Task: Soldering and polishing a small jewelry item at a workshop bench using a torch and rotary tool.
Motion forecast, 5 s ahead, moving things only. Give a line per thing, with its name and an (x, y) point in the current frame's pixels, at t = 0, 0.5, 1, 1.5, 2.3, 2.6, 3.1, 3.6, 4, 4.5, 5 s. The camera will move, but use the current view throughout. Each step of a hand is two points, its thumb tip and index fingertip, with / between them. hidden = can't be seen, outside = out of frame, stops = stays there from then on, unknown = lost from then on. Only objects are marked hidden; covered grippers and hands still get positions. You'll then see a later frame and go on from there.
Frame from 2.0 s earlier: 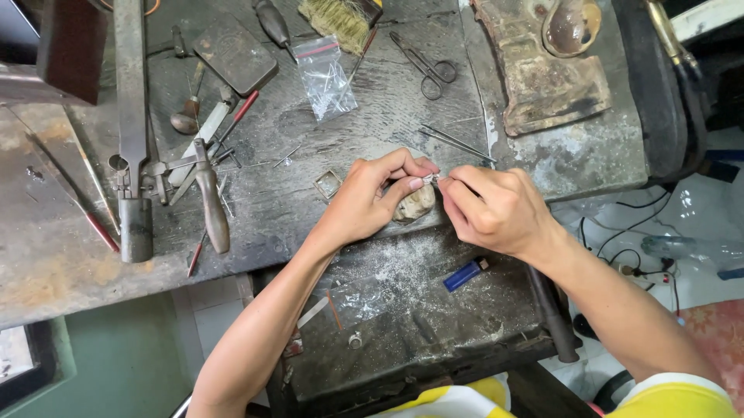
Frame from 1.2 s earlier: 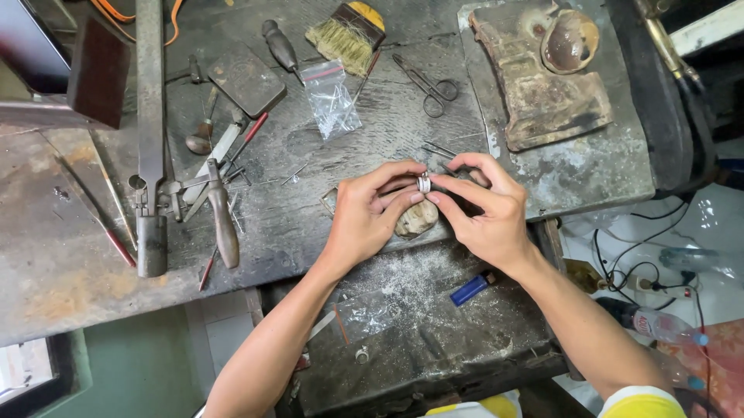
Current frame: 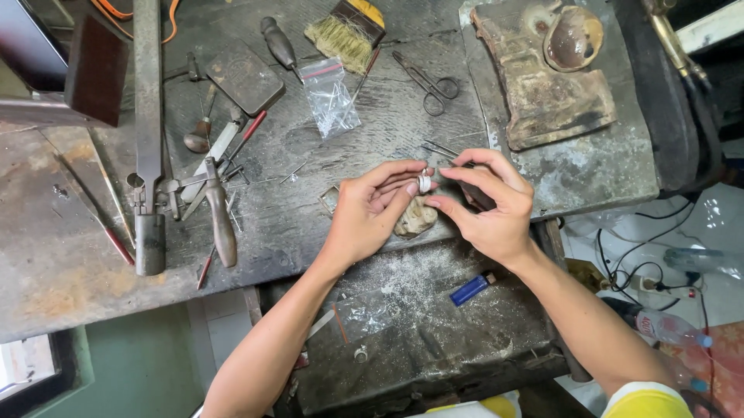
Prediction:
graver with dark cylindrical handle: (473, 193) (480, 195) (468, 211) (437, 196) (458, 197) (458, 196) (471, 180) (475, 198) (464, 207) (463, 216) (468, 216)
left hand: (414, 185)/(423, 162) (422, 191)/(431, 170) (422, 198)/(426, 188) (422, 195)/(424, 190) (423, 196)/(426, 195) (421, 196)/(426, 195) (423, 199)/(418, 164) (424, 198)/(419, 168) (429, 202)/(426, 183) (429, 205)/(423, 179) (436, 206)/(426, 188)
right hand: (427, 189)/(442, 170) (457, 184)/(451, 174) (447, 197)/(446, 201) (443, 196)/(442, 200) (445, 195)/(455, 202) (446, 192)/(454, 199) (442, 189)/(440, 182) (450, 185)/(445, 169) (443, 195)/(440, 186) (438, 204)/(436, 196) (445, 201)/(438, 193)

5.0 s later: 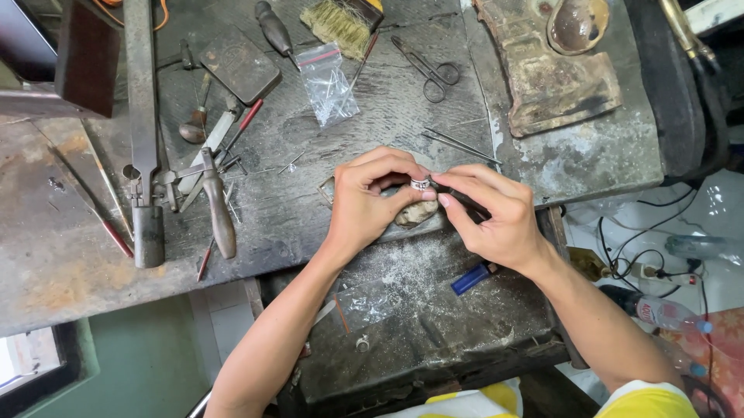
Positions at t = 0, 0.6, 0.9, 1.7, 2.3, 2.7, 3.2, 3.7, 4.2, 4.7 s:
silver ring: (421, 185) (421, 181) (424, 184) (428, 185) (428, 184) (424, 182) (425, 179) (427, 177) (422, 173) (415, 170)
graver with dark cylindrical handle: (467, 203) (472, 210) (461, 207) (446, 195) (449, 193) (493, 197) (470, 189) (468, 186) stops
left hand: (435, 193)/(425, 175) (437, 190)/(425, 173) (434, 193)/(429, 178) (430, 192)/(430, 179) (430, 191)/(428, 181) (430, 193)/(423, 180) (431, 190)/(421, 166) (435, 190)/(431, 164) (425, 190)/(421, 153) (410, 169)/(421, 148)
right hand: (444, 188)/(437, 180) (447, 193)/(444, 192) (444, 191)/(440, 192) (446, 190)/(448, 193) (447, 188)/(450, 191) (464, 183)/(455, 177) (443, 184)/(439, 179) (437, 179)/(434, 170) (429, 176)/(430, 165) (429, 173)/(431, 162)

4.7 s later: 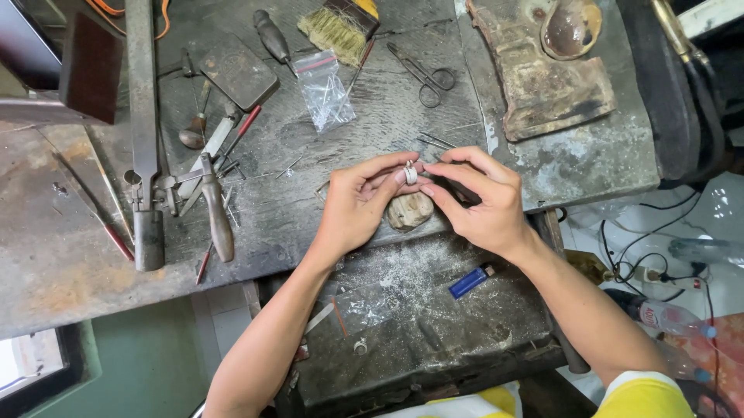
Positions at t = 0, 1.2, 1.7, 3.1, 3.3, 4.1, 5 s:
silver ring: (410, 174) (403, 181) (407, 182) (412, 183) (411, 179) (372, 200) (372, 200)
graver with dark cylindrical handle: (458, 186) hidden (387, 104) stops
gray rotary tool handpiece: hidden hidden hidden hidden hidden outside (502, 201)
left hand: (406, 174)/(417, 152) (409, 193)/(408, 153) (411, 198)/(394, 171) (419, 193)/(404, 193) (418, 192)/(404, 191) (410, 273)/(407, 250) (431, 257)/(412, 225)
right hand: (424, 177)/(425, 166) (397, 104)/(379, 91) (458, 153)/(467, 158) unknown

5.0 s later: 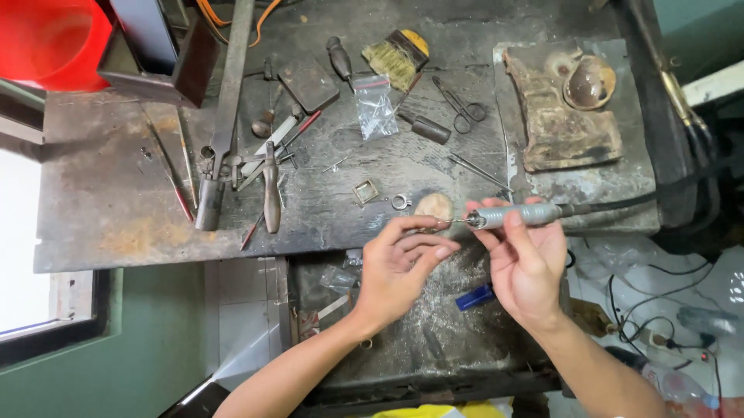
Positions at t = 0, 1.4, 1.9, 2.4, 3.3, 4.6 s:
silver ring: (400, 202) hidden (420, 193) (446, 184) hidden (436, 183)
gray rotary tool handpiece: (515, 216) (475, 187) stops
small square clear box: (366, 192) (366, 192) (366, 192) (366, 192) (366, 192) (348, 31)
thin metal bur bit: (337, 164) (337, 164) (337, 164) (337, 164) (328, 158) (305, 180)
left hand: (449, 249)/(436, 221) (416, 207)/(408, 209) (423, 201)/(417, 200) (446, 194)/(441, 192) (442, 195)/(436, 194) (440, 199)/(432, 194)
right hand: (513, 217)/(527, 203) (518, 224)/(514, 177) (428, 123)/(418, 113) (360, 149)/(351, 143) (320, 148)/(335, 146) (348, 47)/(355, 28)

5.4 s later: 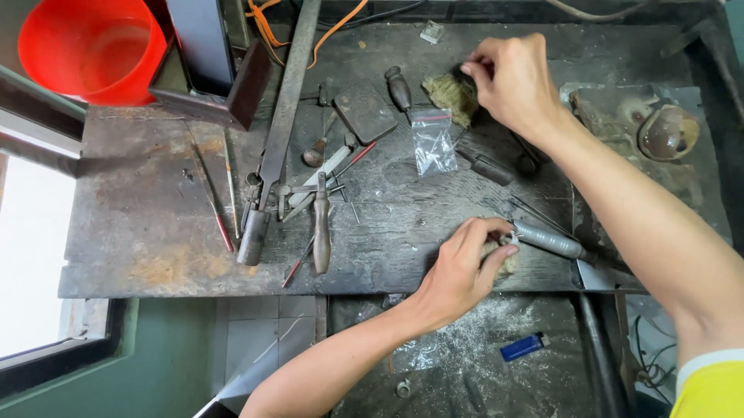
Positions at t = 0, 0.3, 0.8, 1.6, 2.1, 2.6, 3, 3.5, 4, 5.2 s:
silver ring: (509, 238) (509, 234) (517, 241) (523, 246) stops
graver with dark knob-ended handle: (399, 89) (399, 89) (395, 82) (575, 269) (571, 264) (572, 258) (570, 257) (557, 261) hidden (557, 246)
left hand: (513, 250)/(505, 232) (505, 240)/(503, 221) (511, 246)/(515, 227) (519, 247)/(524, 241) (516, 248)/(520, 243) (517, 248)/(520, 243) (519, 247)/(521, 244) (518, 248)/(521, 247) stops
right hand: (463, 64)/(468, 66) (511, 122)/(508, 117) (418, 95)/(389, 98) (551, 266)/(533, 244) (552, 260)/(531, 249) (550, 261)/(533, 255) (547, 261)/(539, 258) (541, 256)/(542, 264) (542, 256)/(549, 259) (533, 251)/(540, 254)

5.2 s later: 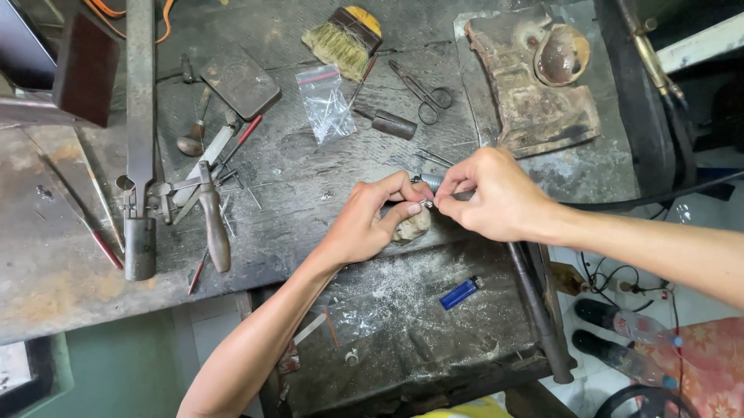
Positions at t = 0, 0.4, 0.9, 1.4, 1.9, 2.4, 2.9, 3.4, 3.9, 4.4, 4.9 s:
graver with dark knob-ended handle: (458, 193) (452, 205) (497, 224) (483, 230) (462, 208) (464, 204) (462, 201) (457, 201) (448, 206) (455, 198) (458, 194)
left hand: (419, 205)/(420, 205) (417, 205)/(419, 204) (408, 201)/(417, 195) (410, 191)/(419, 186) (417, 204)/(423, 191) (414, 202)/(421, 195) (415, 200)/(419, 196) stops
right hand: (438, 203)/(445, 204) (437, 202)/(458, 210) (476, 219)/(477, 224) (460, 227)/(446, 215) (442, 204)/(430, 201) (445, 203)/(428, 202) (442, 201)/(428, 205) (443, 202)/(447, 215) (437, 205)/(456, 218) (439, 213)/(449, 224) (434, 202)/(444, 209)

